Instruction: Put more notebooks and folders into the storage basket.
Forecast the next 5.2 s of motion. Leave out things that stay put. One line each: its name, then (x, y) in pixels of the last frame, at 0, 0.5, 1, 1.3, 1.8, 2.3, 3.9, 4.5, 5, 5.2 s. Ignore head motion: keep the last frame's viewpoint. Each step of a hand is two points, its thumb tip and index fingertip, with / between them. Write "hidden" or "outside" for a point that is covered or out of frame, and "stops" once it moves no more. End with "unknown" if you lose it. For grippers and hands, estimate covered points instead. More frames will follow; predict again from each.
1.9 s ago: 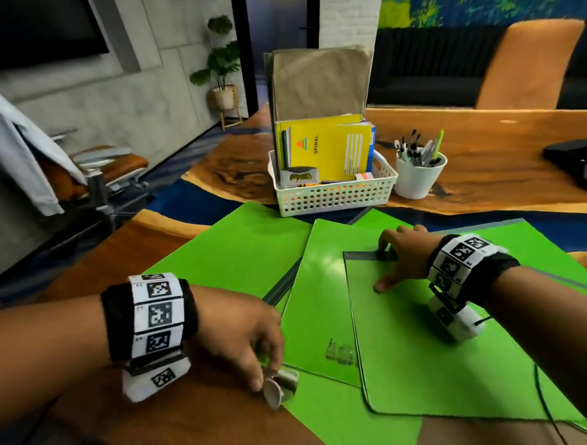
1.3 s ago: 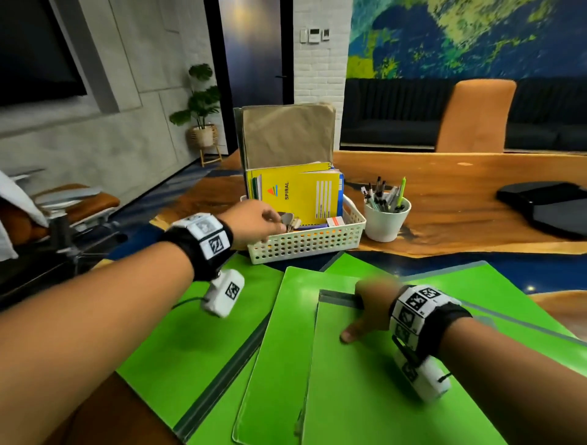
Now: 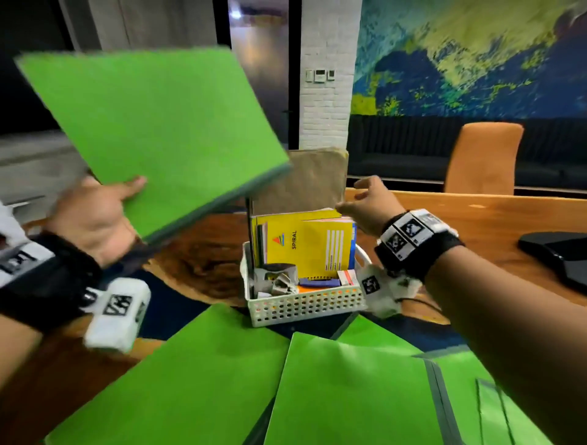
green folder: (163, 136) (218, 105) (290, 158) (287, 164) (269, 179) (251, 194) (251, 194) hidden hidden hidden
green folder: (509, 422) hidden hidden hidden hidden hidden outside (319, 290) (254, 164) (163, 81)
stack of brown envelopes: (307, 184) (284, 184) (300, 196) (299, 193) (300, 185) (300, 185) (300, 185) (300, 185) (306, 178) (308, 176)
left hand: (147, 176)/(148, 167) (170, 96)/(168, 75) (273, 170)/(291, 154) (313, 151)/(307, 173) (269, 170)/(282, 139) (290, 267)/(278, 270) (239, 381)/(250, 372) (203, 340)/(262, 367) (234, 262)/(237, 247) (146, 168)/(145, 159)
right hand: (332, 207)/(349, 191) (310, 180)/(307, 154) (325, 178)/(319, 169) (324, 176)/(316, 163) (327, 179)/(322, 144) (328, 295)/(341, 290) (496, 443)/(480, 385) (331, 201)/(348, 175) (355, 161)/(364, 170) (331, 173)/(354, 168)

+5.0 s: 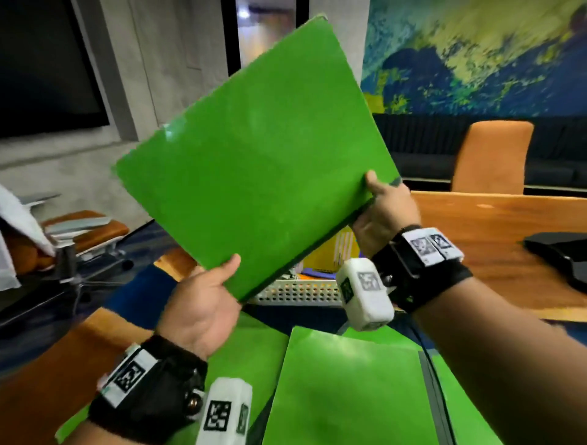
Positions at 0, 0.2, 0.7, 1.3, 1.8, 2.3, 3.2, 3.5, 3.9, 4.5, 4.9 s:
green folder: (261, 165) (176, 88) (183, 62) (244, 67) (275, 102) (333, 160) (313, 159) stops
green folder with black scribble: (353, 395) (353, 395) (353, 395) (353, 395) (353, 395) (353, 395) (353, 420) (335, 363) (283, 187) (250, 51) (291, 74)
stack of brown envelopes: (311, 179) (313, 177) (297, 177) (300, 185) (295, 193) (305, 195) (313, 192) (313, 192) (306, 190) (298, 186) (300, 197)
left hand: (243, 259)/(245, 245) (160, 170)/(160, 162) (130, 92)/(120, 71) (176, 61)/(171, 33) (218, 92)/(231, 74) (294, 169)/(301, 171) (249, 348)/(260, 346) (228, 329)/(250, 338) (240, 276)/(219, 248) (145, 36)/(142, 15) (208, 61)/(224, 42)
right hand: (358, 162)/(368, 171) (336, 174)/(358, 168) (321, 176)/(318, 147) (325, 178)/(316, 163) (323, 183)/(317, 177) (328, 178)/(311, 172) (400, 391)/(392, 347) (395, 307)/(393, 269) (365, 216)/(373, 195) (322, 186)/(316, 157) (329, 191)/(322, 184)

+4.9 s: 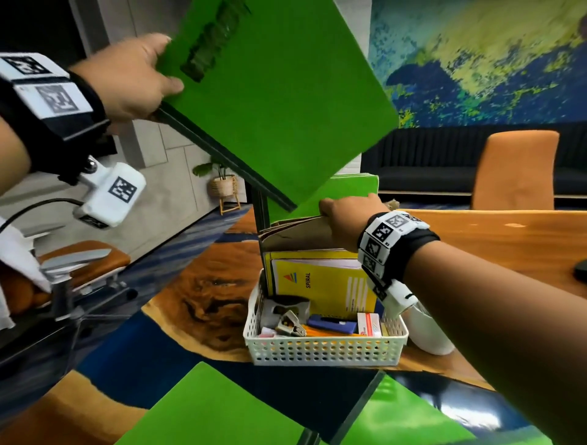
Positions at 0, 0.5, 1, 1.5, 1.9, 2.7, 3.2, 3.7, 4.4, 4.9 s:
green folder with black scribble: (275, 92) (337, 196) (306, 212) (306, 212) (306, 212) hidden hidden hidden hidden hidden
green folder with dark spine: (216, 415) (216, 415) (216, 415) outside outside hidden outside (132, 127) (281, 122) (238, 80)
stack of brown envelopes: (301, 235) (304, 235) (307, 225) (317, 235) (317, 235) (317, 235) (317, 235) (300, 229) (305, 240) (300, 227)
left hand: (184, 84)/(202, 60) (286, 188)/(301, 190) (255, 200)/(245, 173) outside/(169, 379) (104, 421)/(114, 389) (149, 384)/(166, 334) (277, 431)/(283, 356) (118, 194)/(135, 179) (251, 177)/(245, 170) (208, 122)/(193, 113)
right hand: (337, 226)/(327, 217) (334, 221)/(321, 213) (357, 197)/(353, 188) outside/(353, 437) outside outside/(396, 397) outside/(331, 402) (320, 226)/(328, 175) (349, 236)/(328, 221) (334, 219)/(325, 199)

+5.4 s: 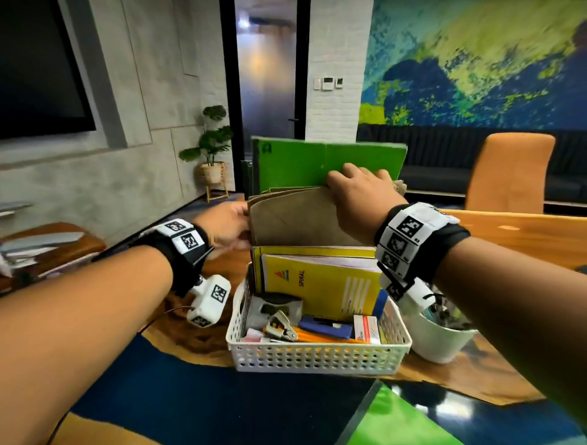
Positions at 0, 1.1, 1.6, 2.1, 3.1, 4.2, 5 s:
green folder with dark spine: (321, 165) (309, 171) (309, 171) (309, 171) hidden hidden hidden
green folder with gray spine: hidden outside (243, 146) outside (344, 181) (355, 188) (355, 188)
green folder with gray spine: (394, 420) (394, 420) (394, 420) (394, 420) (394, 420) outside (197, 106)
stack of brown envelopes: (303, 218) (323, 219) (312, 217) (303, 216) (318, 223) (334, 242) (334, 242)
left hand: (257, 228)/(271, 219) outside outside/(214, 362) (42, 49)/(40, 61) (300, 183)/(319, 172) outside (97, 219)/(98, 159)
right hand: (342, 201)/(333, 189) outside/(416, 379) (434, 127)/(421, 120) (343, 211)/(345, 151) (373, 210)/(369, 191) outside/(361, 437) (362, 184)/(378, 156)

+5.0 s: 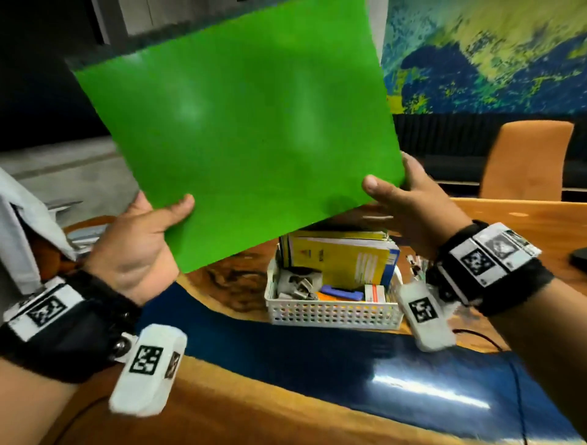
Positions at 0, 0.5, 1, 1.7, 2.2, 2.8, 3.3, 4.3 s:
green folder with gray spine: (252, 128) (304, 76) (289, 100) (345, 158) (340, 153) (326, 155) (345, 162) (345, 162)
stack of brown envelopes: (353, 221) (353, 221) (331, 210) (329, 202) (330, 198) (327, 194) (338, 197) (338, 197)
left hand: (193, 204)/(190, 166) (197, 5)/outside (240, 106)/(229, 82) (282, 220)/(291, 214) (277, 229)/(283, 231) (274, 241)/(273, 249) (306, 329)/(310, 291) (301, 335)/(306, 285)

